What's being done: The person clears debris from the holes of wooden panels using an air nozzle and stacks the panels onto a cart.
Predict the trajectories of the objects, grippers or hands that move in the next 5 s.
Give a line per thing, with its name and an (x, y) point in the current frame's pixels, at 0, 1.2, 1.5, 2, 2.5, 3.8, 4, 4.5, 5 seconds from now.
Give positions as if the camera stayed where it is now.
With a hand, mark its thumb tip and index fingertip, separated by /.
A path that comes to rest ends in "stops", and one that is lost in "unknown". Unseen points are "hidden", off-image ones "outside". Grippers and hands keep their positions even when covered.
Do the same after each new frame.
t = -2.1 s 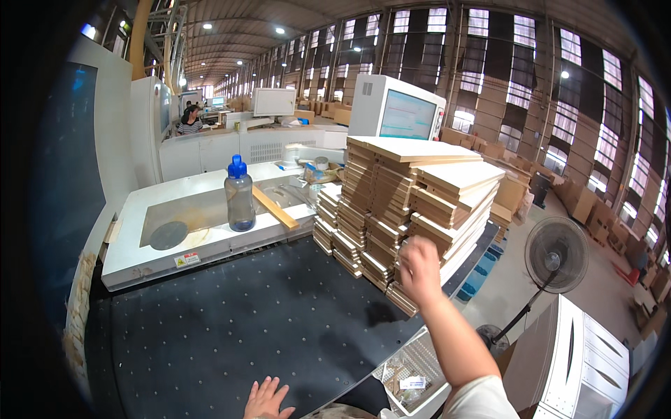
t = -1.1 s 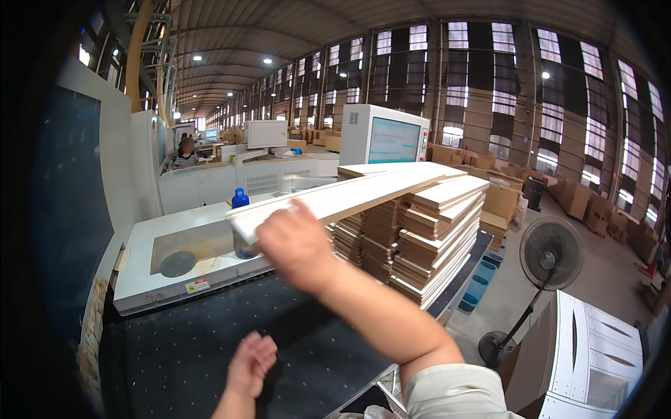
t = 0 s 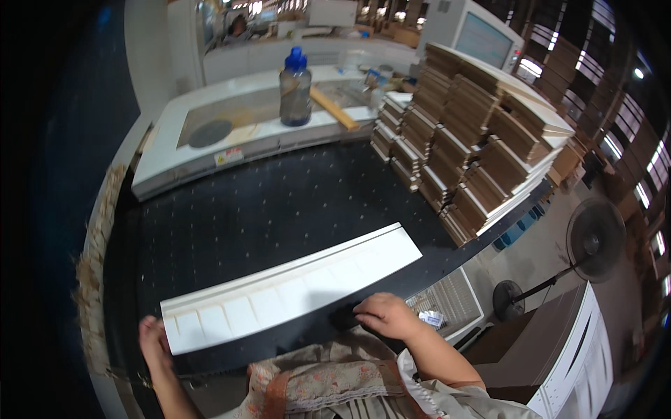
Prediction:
white grooved panel without holes: (297, 292) (271, 298) (276, 297) (280, 294) (277, 285) (276, 284) (277, 281) (269, 281) (264, 290)
left hand: (160, 328)/(155, 319) (299, 318)/(285, 276) (299, 319)/(287, 278) unknown
right hand: (360, 318)/(359, 311) (329, 298)/(333, 273) (331, 293)/(335, 278) (331, 295)/(335, 281) (328, 299)/(331, 282) (325, 299)/(326, 282) (328, 300)/(331, 281) (331, 299)/(334, 281) (334, 299)/(333, 281)

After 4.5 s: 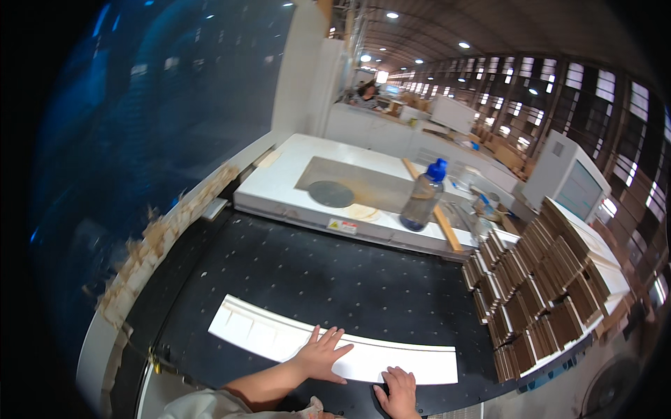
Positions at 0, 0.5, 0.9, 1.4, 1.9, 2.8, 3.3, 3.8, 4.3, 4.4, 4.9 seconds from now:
white grooved panel without holes: (331, 351) (321, 355) (327, 352) (316, 353) (316, 353) (320, 352) (320, 352) (322, 352) (322, 353) (321, 358) (326, 352)
thin wooden offcut strip: hidden hidden hidden hidden hidden hidden hidden hidden (205, 217) (205, 217) (220, 233)
right hand: (378, 388)/(389, 375) (380, 389)/(388, 375) (381, 390)/(390, 374) (382, 390)/(389, 374) (384, 388)/(392, 372) (381, 389)/(390, 374) (382, 389)/(390, 375) (381, 389)/(391, 375) (384, 390)/(392, 375) (383, 393)/(391, 377) (391, 394)/(393, 383)

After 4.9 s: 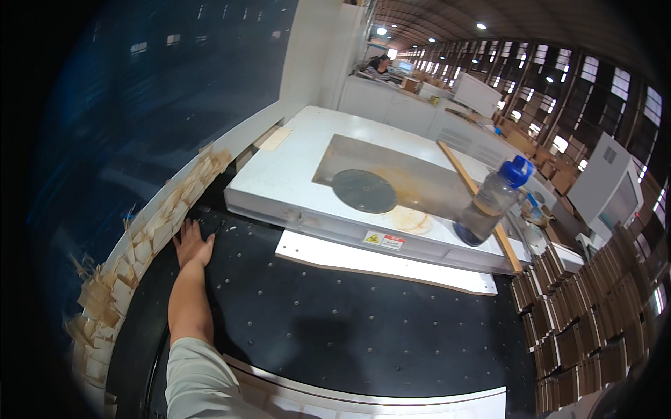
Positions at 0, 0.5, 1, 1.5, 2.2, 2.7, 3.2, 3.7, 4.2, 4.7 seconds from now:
white grooved panel without holes: (362, 403) (379, 416) (414, 407) outside (403, 414) (375, 416) (375, 415) outside (375, 416) (394, 336)
white curved-edge panel with drilled holes: (386, 265) (386, 265) (386, 265) (386, 265) (386, 265) (393, 266) (396, 270) (398, 345) (405, 418) (405, 418)
thin wooden offcut strip: (205, 262) (235, 291) (459, 409) outside hidden hidden hidden hidden hidden hidden
left hand: (212, 236)/(193, 221) (275, 309)/(279, 300) (388, 380)/(400, 375) outside (370, 341)/(378, 311) (409, 286)/(396, 263) (407, 287)/(391, 265) (398, 371)/(378, 340) outside/(415, 415) (395, 375)/(414, 336)
right hand: outside outside outside/(442, 417) outside outside outside/(398, 406) outside/(400, 406) outside outside/(432, 417) (422, 380)/(429, 333)

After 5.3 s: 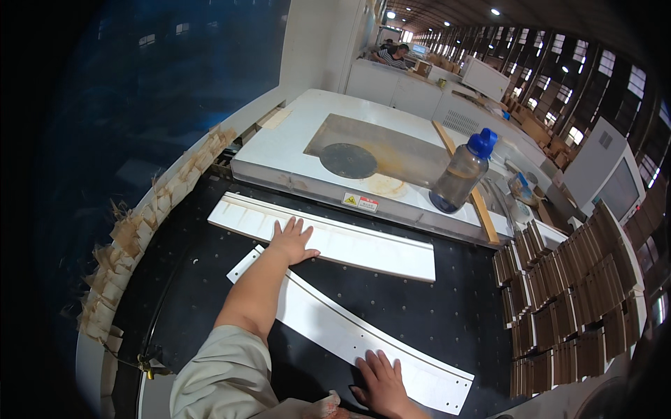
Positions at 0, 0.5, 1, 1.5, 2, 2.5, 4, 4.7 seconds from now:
white grooved panel without holes: (320, 240) (303, 218) (292, 208) (296, 208) (301, 210) (304, 211) (220, 202) (220, 202)
white curved-edge panel with drilled holes: (346, 333) (334, 323) (338, 320) (353, 332) (376, 345) (376, 347) (297, 396) (303, 342)
brass air nozzle with coiled hose: (147, 368) (147, 368) (147, 368) (147, 368) (147, 368) (147, 368) (147, 368) (154, 349)
left hand: (318, 253)/(309, 228) (327, 241)/(332, 231) (298, 225)/(300, 219) (316, 224)/(296, 212) (317, 213)/(294, 208) (317, 209)/(297, 205) (297, 394)/(301, 365) (165, 355)/(152, 337)
right hand: (357, 388)/(361, 363) (370, 377)/(369, 358) (369, 380)/(370, 360) (366, 379)/(368, 359) (363, 374)/(367, 356) (363, 375)/(367, 356) (344, 349)/(357, 331) (355, 329)/(360, 300)

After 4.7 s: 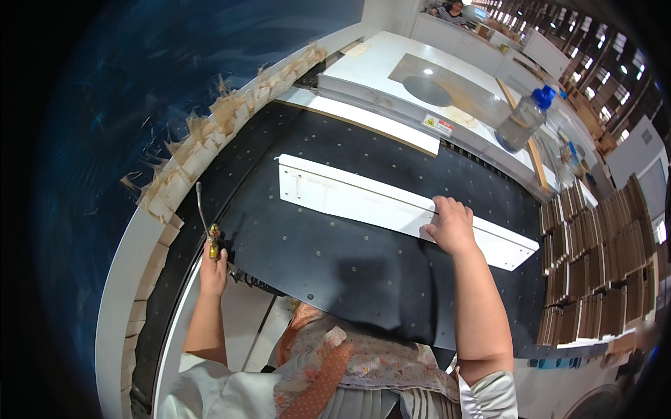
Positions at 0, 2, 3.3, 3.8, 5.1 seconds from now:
white curved-edge panel with drilled holes: (404, 209) (408, 212) (406, 210) (409, 210) (485, 210)
brass air nozzle with coiled hose: (214, 243) (261, 232) (257, 245) (258, 247) (305, 275)
left hand: (224, 251)/(212, 233) (260, 245)/(248, 242) (255, 257)/(242, 252) (257, 259)/(244, 254) (301, 284)/(291, 274)
right hand: (427, 230)/(435, 203) (423, 228)/(433, 196) (426, 226)/(434, 194) (427, 226)/(435, 200) (488, 216)/(507, 203)

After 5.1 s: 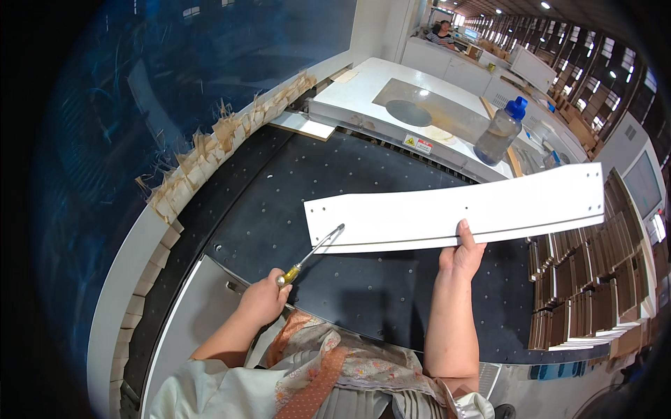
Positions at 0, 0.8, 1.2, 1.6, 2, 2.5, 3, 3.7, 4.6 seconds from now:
white curved-edge panel with drilled holes: (458, 216) (453, 232) (454, 235) (453, 234) (452, 234) (454, 235) (453, 233) (449, 235) (444, 224)
brass air nozzle with coiled hose: (290, 274) (273, 267) (269, 264) (279, 280) (284, 285) (277, 281) (274, 277) (211, 239) (211, 261)
left hand: (288, 287)/(280, 278) (272, 280)/(262, 270) (269, 277)/(258, 269) (277, 291)/(266, 282) (281, 298)/(271, 290) (275, 294)/(265, 286) (273, 291)/(262, 283) (221, 246)/(217, 239) (222, 276)/(209, 266)
right hand: (460, 220)/(480, 208) (457, 244)/(468, 229) (460, 246)/(472, 233) (460, 244)/(470, 232) (460, 245)/(470, 233) (463, 245)/(472, 234) (462, 244)/(471, 232) (462, 244)/(470, 233) (497, 233)/(492, 223)

